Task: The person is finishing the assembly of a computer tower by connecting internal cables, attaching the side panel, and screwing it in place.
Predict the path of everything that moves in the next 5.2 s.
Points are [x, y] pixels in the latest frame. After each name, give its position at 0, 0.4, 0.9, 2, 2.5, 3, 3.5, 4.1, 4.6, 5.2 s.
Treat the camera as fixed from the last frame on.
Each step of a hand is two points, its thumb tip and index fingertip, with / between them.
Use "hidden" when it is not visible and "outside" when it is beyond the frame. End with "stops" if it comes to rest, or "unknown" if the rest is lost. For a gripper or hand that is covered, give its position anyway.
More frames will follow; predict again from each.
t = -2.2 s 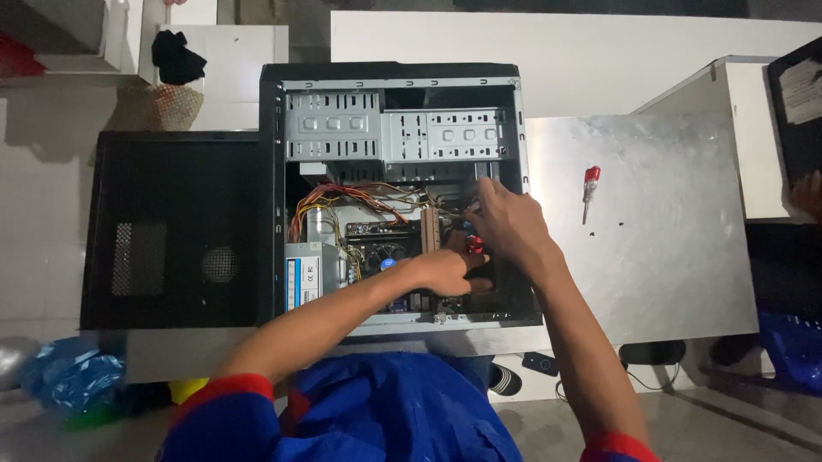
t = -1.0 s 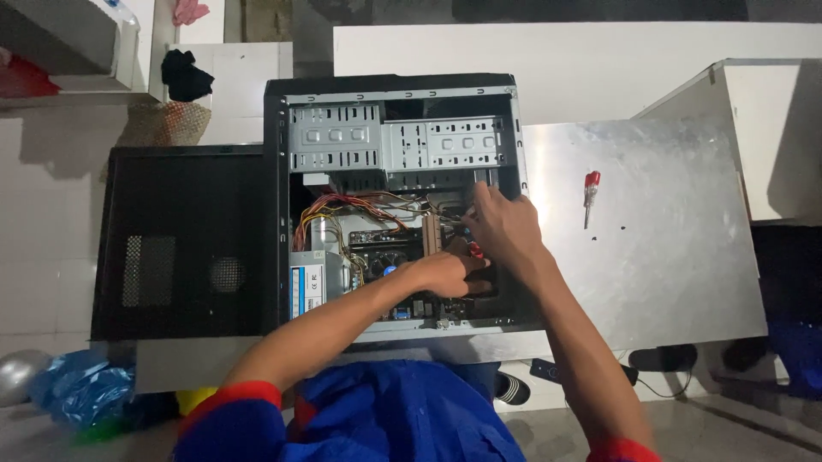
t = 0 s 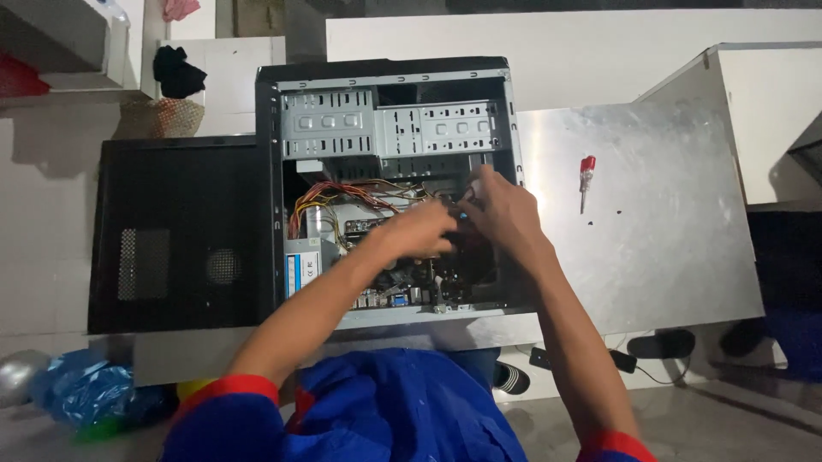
red screwdriver with black-and-white grip: [470, 195] [501, 192] [525, 237] [486, 266] [476, 274] [477, 277] [468, 284] stops
left hand: [450, 254]/[451, 244] [431, 235]/[435, 202] [431, 234]/[434, 201] [432, 236]/[441, 199] [431, 235]/[440, 201] [430, 237]/[439, 202] [430, 237]/[437, 202] [429, 237]/[437, 204] [431, 236]/[441, 202] [432, 233]/[442, 198]
right hand: [463, 205]/[475, 181] [486, 199]/[504, 176] [518, 246]/[544, 218] [490, 280]/[492, 255] [484, 286]/[482, 263] [485, 288]/[479, 267] [477, 299]/[469, 281] [467, 301]/[481, 286] [461, 298]/[478, 285] [466, 299]/[477, 280]

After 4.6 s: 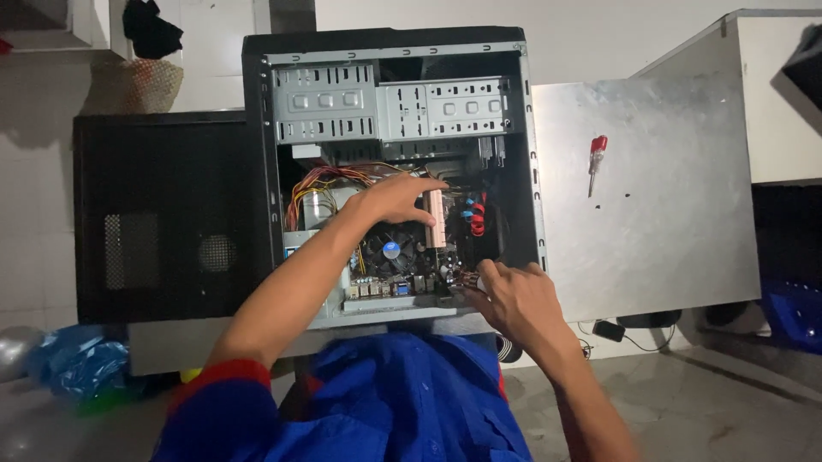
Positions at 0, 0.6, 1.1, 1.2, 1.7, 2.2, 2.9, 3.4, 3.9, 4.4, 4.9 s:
red screwdriver with black-and-white grip: [470, 278] [473, 278] [596, 229] [617, 219] [550, 231] stops
left hand: [435, 225]/[445, 187] [437, 222]/[446, 184] [436, 222]/[440, 183] [436, 222]/[440, 182] [441, 210]/[438, 186] [460, 197]/[453, 171] [488, 152]/[470, 151] [491, 152]/[469, 152] [494, 143]/[472, 157] [491, 144]/[476, 169] [502, 145]/[473, 158]
right hand: [468, 293]/[485, 278] [474, 294]/[485, 274] [613, 247]/[620, 230] [598, 253]/[611, 231] [544, 253]/[558, 239] [574, 205]/[581, 198] [477, 186]/[477, 187] [483, 185]/[481, 186] [478, 186]/[480, 185] [490, 174]/[474, 186] [494, 189]/[491, 191]

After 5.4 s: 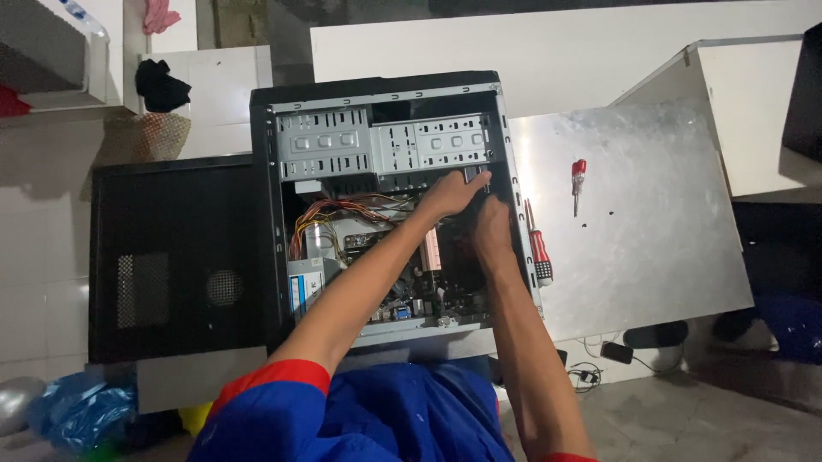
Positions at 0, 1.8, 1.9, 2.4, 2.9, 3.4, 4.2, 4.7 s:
left hand: [486, 173]/[466, 189] [486, 174]/[465, 190] [485, 175]/[462, 187] [487, 175]/[463, 185] [448, 211]/[439, 202] [444, 209]/[442, 198] [463, 239]/[453, 224] [448, 230]/[447, 228]
right hand: [485, 217]/[487, 220] [486, 232]/[494, 235] [482, 229]/[487, 234] [483, 219]/[482, 221] [462, 254]/[480, 246] [481, 250]/[474, 237] [477, 245]/[479, 244] [476, 238]/[471, 231]

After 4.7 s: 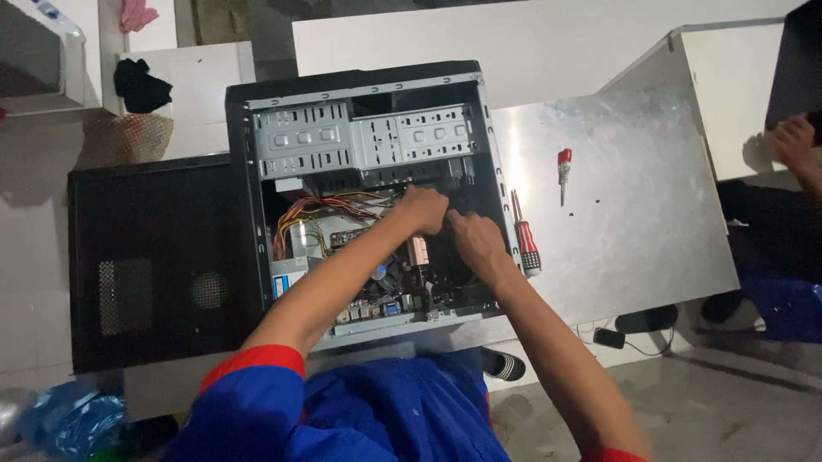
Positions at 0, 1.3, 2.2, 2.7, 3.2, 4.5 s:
red SATA cable bundle with blue ties: [452, 217] [457, 226] [457, 237] [458, 241] [461, 240] [460, 232]
left hand: [434, 223]/[433, 221] [454, 227]/[435, 218] [457, 226]/[437, 220] [441, 207]/[427, 210] [421, 193]/[419, 192] [420, 200]/[421, 189]
right hand: [462, 230]/[457, 223] [458, 230]/[464, 227] [460, 254]/[465, 261] [460, 265]/[465, 268] stops

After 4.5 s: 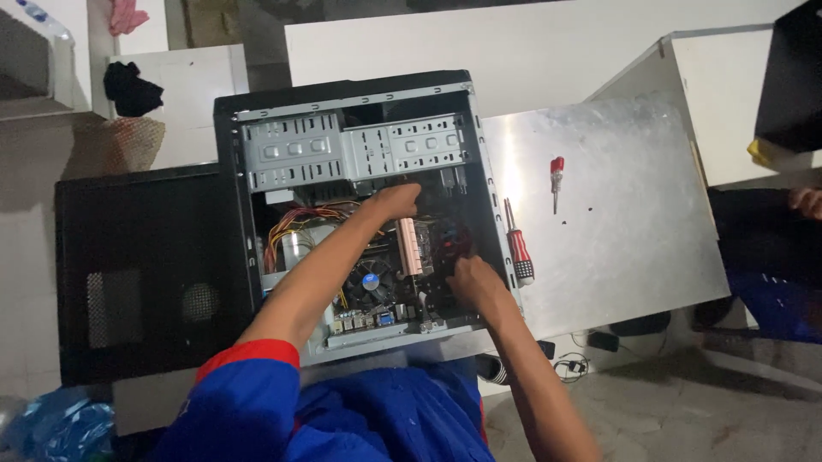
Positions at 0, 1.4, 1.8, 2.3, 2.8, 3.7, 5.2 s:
left hand: [415, 207]/[416, 197] [272, 226]/[270, 207] [270, 224]/[272, 214] [308, 244]/[310, 235] [346, 223]/[340, 219] [352, 205]/[345, 199] [384, 224]/[379, 221]
right hand: [454, 276]/[461, 280] [360, 229]/[369, 226] [365, 211]/[375, 220] [359, 211]/[366, 216] [356, 208]/[362, 215] [390, 204]/[395, 210] [408, 189]/[408, 193]

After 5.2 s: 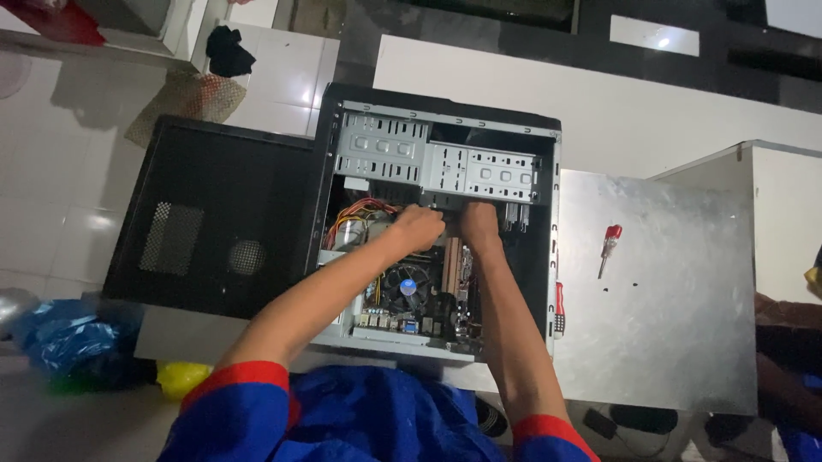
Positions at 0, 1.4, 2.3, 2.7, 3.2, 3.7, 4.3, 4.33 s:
multicolored power supply cable bundle: [371, 207] [375, 212] [357, 219] stops
left hand: [434, 234]/[430, 230] [407, 233]/[409, 219] [335, 197]/[332, 161] stops
right hand: [468, 208]/[466, 212] [427, 235]/[428, 229] [368, 220]/[370, 221] [370, 229]/[377, 233] [367, 224]/[377, 235] [368, 225]/[377, 236] [371, 214]/[377, 225] [371, 212]/[376, 225]

